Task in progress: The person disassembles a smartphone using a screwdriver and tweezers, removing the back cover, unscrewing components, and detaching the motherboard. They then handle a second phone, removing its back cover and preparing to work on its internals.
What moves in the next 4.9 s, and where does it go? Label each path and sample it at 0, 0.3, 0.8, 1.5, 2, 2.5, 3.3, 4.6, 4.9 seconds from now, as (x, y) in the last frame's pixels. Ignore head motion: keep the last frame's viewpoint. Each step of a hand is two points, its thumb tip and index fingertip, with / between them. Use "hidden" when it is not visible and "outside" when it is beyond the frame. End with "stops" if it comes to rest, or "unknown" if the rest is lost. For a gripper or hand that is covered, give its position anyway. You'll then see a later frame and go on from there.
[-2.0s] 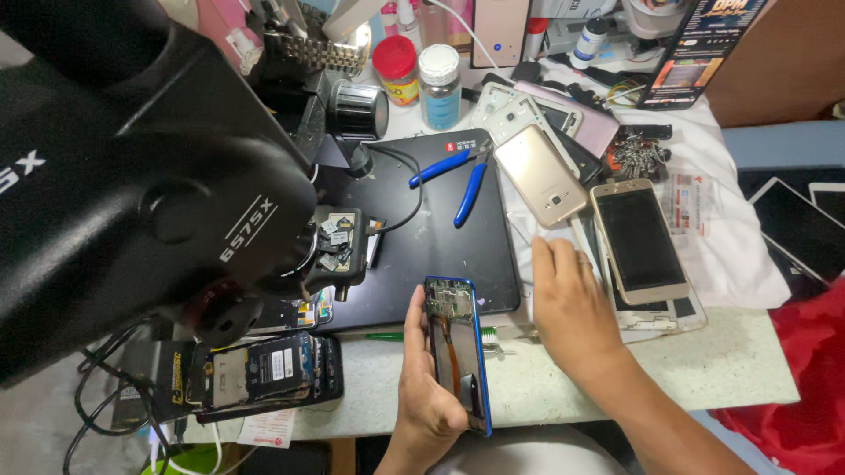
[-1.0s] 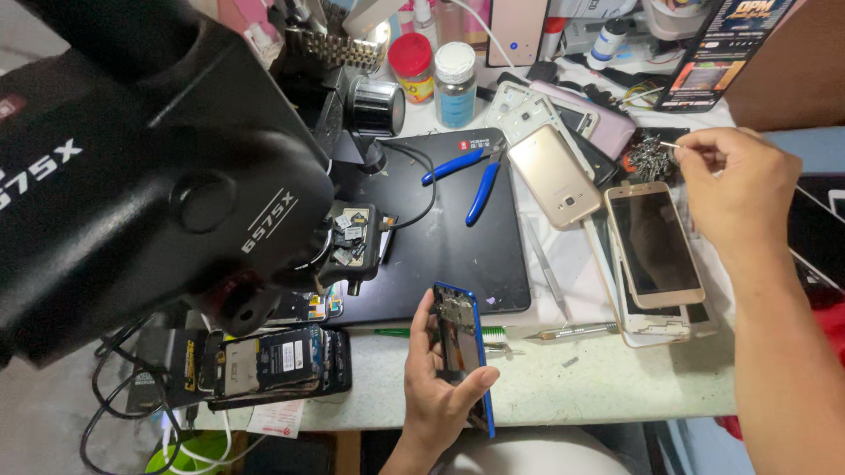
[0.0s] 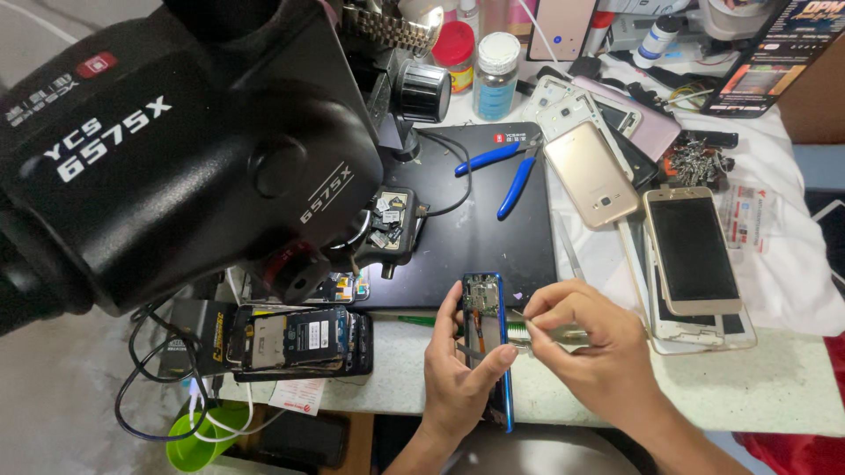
blue opened smartphone: (487, 348) (488, 348) (490, 346) (507, 320) (511, 319) (515, 321) (525, 329) (522, 334) (524, 336)
small SIM ejector pin: (519, 314) (512, 311) (514, 309) (539, 283) (544, 283) (548, 284) (543, 289) stops
left hand: (513, 347)/(463, 286) (512, 348)/(464, 287) (516, 347)/(465, 286) (549, 331)/(458, 265) (550, 329)/(467, 265) (561, 344)/(469, 270) (516, 297)/(511, 285) (515, 302)/(509, 292) (511, 298)/(503, 282)
right hand: (533, 329)/(544, 327) (525, 327)/(534, 324) (525, 322)/(537, 319) (555, 283)/(558, 277) (558, 282)/(559, 278) (560, 284)/(561, 276) (558, 282)/(558, 273) (550, 285)/(553, 280) (555, 299)/(555, 287)

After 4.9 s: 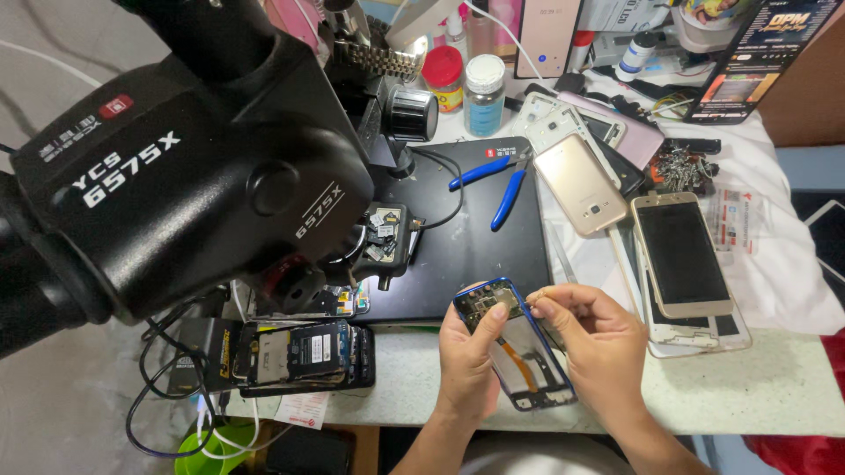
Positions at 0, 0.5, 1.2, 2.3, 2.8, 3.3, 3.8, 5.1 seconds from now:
blue opened smartphone: (515, 346) (517, 365) (509, 368) (523, 355) (505, 355) (490, 355) (457, 356) (494, 367)
small SIM ejector pin: (532, 305) (521, 313) (515, 315) (529, 300) (522, 298) (551, 273) hidden (575, 267)
silver craft knife: hidden hidden hidden hidden hidden (585, 339) (585, 339) (567, 364)
left hand: (501, 309)/(493, 293) (497, 311)/(499, 306) (490, 309)/(497, 307) (501, 307)/(500, 296) (495, 330)/(479, 300) (483, 322)/(466, 293) (446, 326)/(436, 286) (485, 329)/(481, 308)
right hand: (544, 308)/(544, 296) (536, 320)/(538, 307) (526, 318)/(530, 308) (536, 299)/(537, 290) (535, 291)/(536, 288) (573, 271)/(575, 264) (582, 261)/(575, 257) (573, 342)/(555, 311)

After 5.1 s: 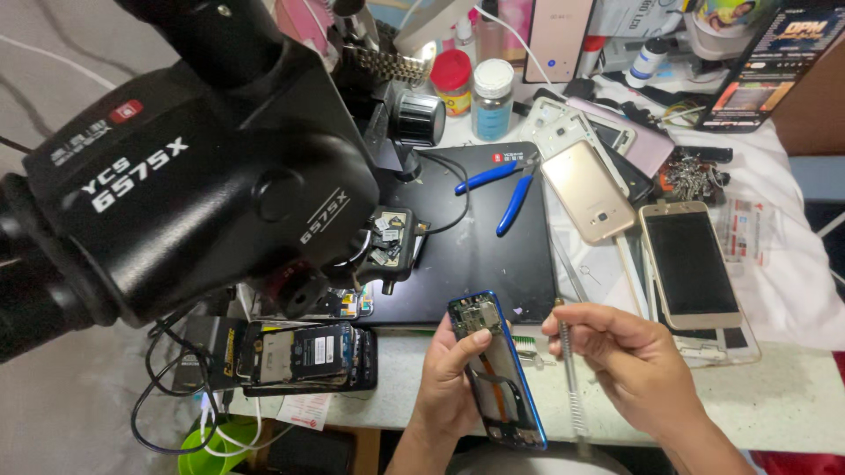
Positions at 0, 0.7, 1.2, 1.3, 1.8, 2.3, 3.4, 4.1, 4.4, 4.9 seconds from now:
blue opened smartphone: (496, 371) (506, 370) (507, 372) (506, 372) (508, 370) (513, 372) (516, 369) stops
silver craft knife: (570, 369) (599, 356) (604, 349) (604, 349) (599, 357) (592, 373) (611, 336) (612, 369) stops
left hand: (487, 332)/(484, 311) (487, 317)/(497, 312) (489, 317)/(499, 309) (490, 317)/(500, 309) (491, 316)/(501, 310) (497, 319)/(505, 311) (499, 318)/(511, 312) (509, 319)/(507, 312) stops
right hand: (577, 347)/(559, 315) (530, 324)/(530, 308) (529, 320)/(528, 307) (529, 320)/(528, 307) (529, 321)/(529, 305) (523, 327)/(527, 315) (550, 318)/(541, 309) (545, 327)/(547, 313) stops

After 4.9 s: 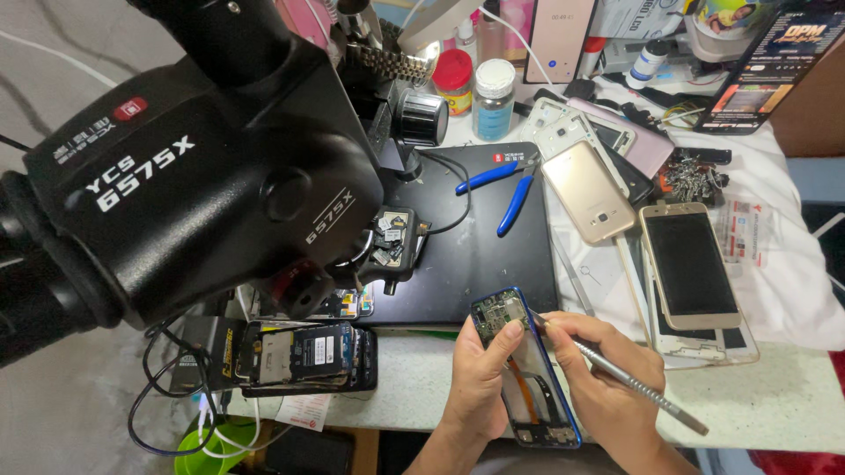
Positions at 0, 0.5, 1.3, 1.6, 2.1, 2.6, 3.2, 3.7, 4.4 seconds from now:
blue opened smartphone: (526, 368) (528, 366) (530, 352) (524, 357) (520, 349) (516, 348) (520, 351) (520, 348) (508, 350)
silver craft knife: (619, 373) (604, 394) (636, 353) (625, 346) (536, 366) (527, 365) (532, 346) (535, 348) (586, 326)
left hand: (518, 322)/(512, 312) (519, 321)/(510, 309) (520, 331)/(513, 306) (507, 329)/(517, 300) (503, 323)/(510, 302) (502, 335)/(511, 294) (504, 340)/(512, 300) (505, 336)/(513, 298) (497, 327)/(502, 294)
right hand: (551, 330)/(557, 317) (543, 335)/(552, 319) (573, 317)/(577, 301) (574, 313)/(577, 296) (512, 332)/(510, 305) (503, 325)/(507, 300) (507, 328)/(513, 307) (510, 324)/(517, 305) (555, 308)/(553, 289)

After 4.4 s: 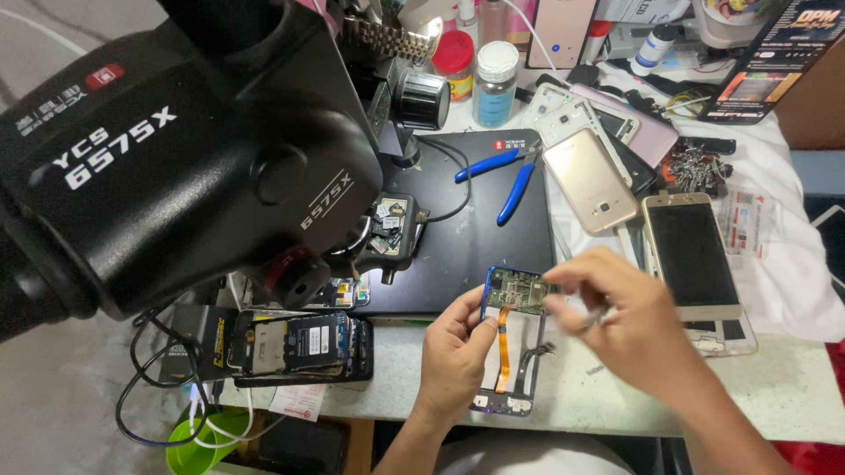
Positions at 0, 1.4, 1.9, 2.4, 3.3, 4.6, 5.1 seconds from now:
blue opened smartphone: (508, 342) (521, 351) (523, 354) (533, 349) (528, 341) (520, 340) (520, 341)
silver craft knife: (590, 318) (597, 330) (598, 360) (609, 344) (606, 368) (550, 378) (557, 381)
left hand: (498, 318)/(503, 285) (502, 309)/(511, 292) (509, 312)/(509, 298) (516, 322)/(520, 286) (517, 321)/(518, 276) (503, 309)/(510, 281) (506, 308)/(514, 283)
right hand: (559, 299)/(557, 280) (560, 336)/(565, 315) (546, 361)/(547, 339) (566, 342)/(568, 322) (560, 343)/(564, 328) (537, 374)/(538, 339) (536, 374)/(538, 339)

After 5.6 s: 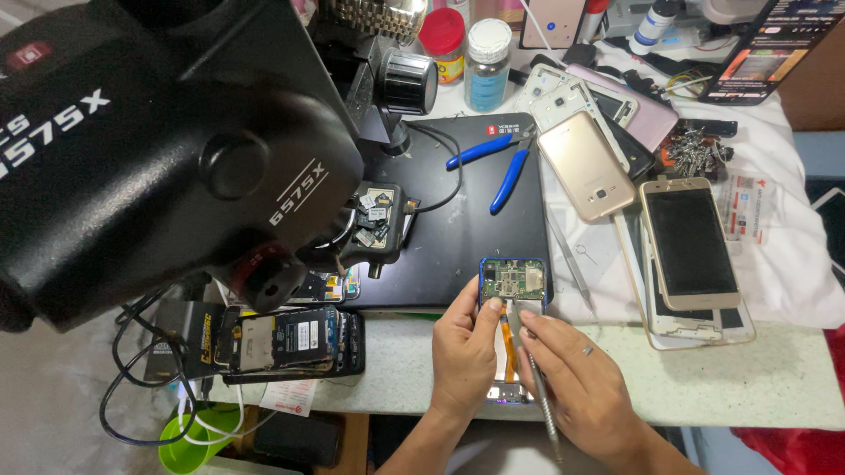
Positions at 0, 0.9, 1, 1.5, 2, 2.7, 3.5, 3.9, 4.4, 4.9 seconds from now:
silver craft knife: (539, 383) (608, 264) (601, 250) (586, 245) stops
metal tweezers: (569, 256) (569, 256) (569, 256) (563, 246) (584, 276) (599, 288) (581, 329) (556, 367) (532, 379) (616, 286)
right hand: (524, 355)/(531, 331) (584, 287)/(614, 292) (584, 271)/(611, 275) (561, 268)/(583, 269) (580, 286)/(583, 271) (562, 295)/(557, 293) (539, 312)/(547, 303) (526, 338)/(536, 333) (506, 348)/(516, 340) (568, 292)/(569, 275)

